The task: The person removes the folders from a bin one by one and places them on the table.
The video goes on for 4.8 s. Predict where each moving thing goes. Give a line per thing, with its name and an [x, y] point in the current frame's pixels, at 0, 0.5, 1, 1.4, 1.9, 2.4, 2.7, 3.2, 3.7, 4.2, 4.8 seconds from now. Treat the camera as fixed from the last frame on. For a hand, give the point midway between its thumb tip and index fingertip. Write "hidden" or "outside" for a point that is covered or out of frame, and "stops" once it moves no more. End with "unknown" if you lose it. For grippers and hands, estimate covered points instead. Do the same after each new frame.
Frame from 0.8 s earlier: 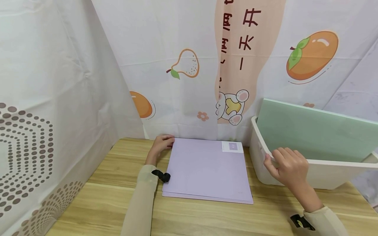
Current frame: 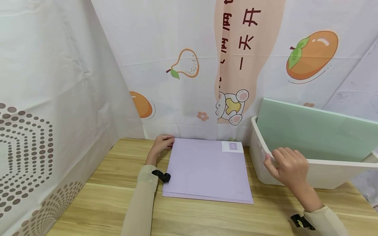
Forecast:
left hand: [172, 139] [173, 139] [172, 128] [178, 118] [197, 104] [228, 93] [243, 99] [253, 103] [260, 103] [265, 102] [266, 106]

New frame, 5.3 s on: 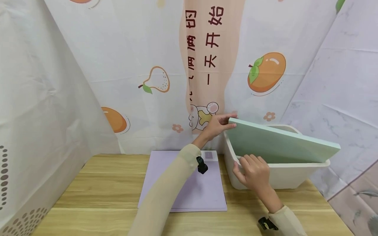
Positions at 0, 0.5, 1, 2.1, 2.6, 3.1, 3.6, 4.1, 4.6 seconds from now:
mint green folder: [276, 149] [276, 150] [277, 148] [277, 146] [278, 146] [286, 134] [296, 116] [287, 112] [278, 124]
left hand: [236, 120] [237, 124] [235, 126] [239, 124] [241, 120] [242, 105] [241, 88] [237, 84] [241, 83]

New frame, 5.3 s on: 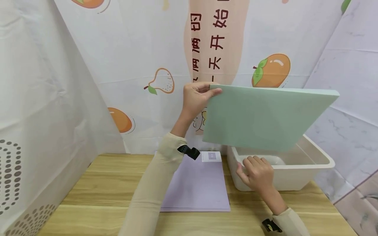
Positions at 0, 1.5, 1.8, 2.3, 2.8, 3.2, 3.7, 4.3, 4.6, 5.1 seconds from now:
mint green folder: [261, 119] [234, 117] [231, 117] [218, 115] [208, 117] [202, 119] [196, 122] [187, 125] [182, 128] [178, 146]
left hand: [221, 87] [188, 91] [182, 93] [171, 95] [158, 98] [152, 100] [144, 101] [134, 104] [128, 108] [134, 116]

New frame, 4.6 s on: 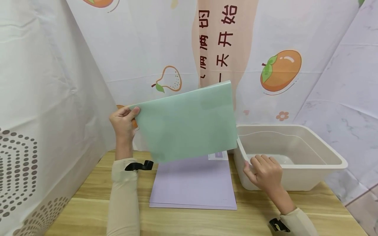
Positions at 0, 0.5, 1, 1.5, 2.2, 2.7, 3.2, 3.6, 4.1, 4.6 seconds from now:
mint green folder: [188, 125] [185, 144] [191, 150] [195, 151] [194, 153] stops
left hand: [136, 105] [142, 114] [153, 120] [156, 123] [155, 126] [155, 128] [156, 127] stops

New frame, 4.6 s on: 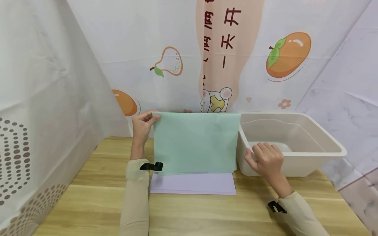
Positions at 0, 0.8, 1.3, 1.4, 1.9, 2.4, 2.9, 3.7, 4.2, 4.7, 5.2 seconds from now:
mint green folder: [196, 144] [197, 145] [195, 145] [194, 145] [194, 145] [194, 145] [194, 145] [194, 145] [194, 147] [192, 150] [191, 152]

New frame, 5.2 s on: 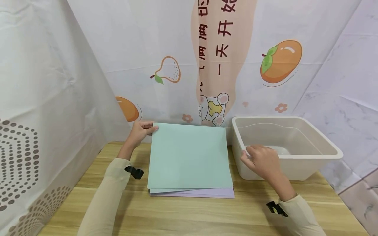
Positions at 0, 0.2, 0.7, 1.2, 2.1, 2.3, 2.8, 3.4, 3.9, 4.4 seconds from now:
mint green folder: [190, 156] [190, 156] [190, 159] [192, 163] stops
left hand: [156, 126] [155, 126] [156, 129] [158, 133] [158, 136] stops

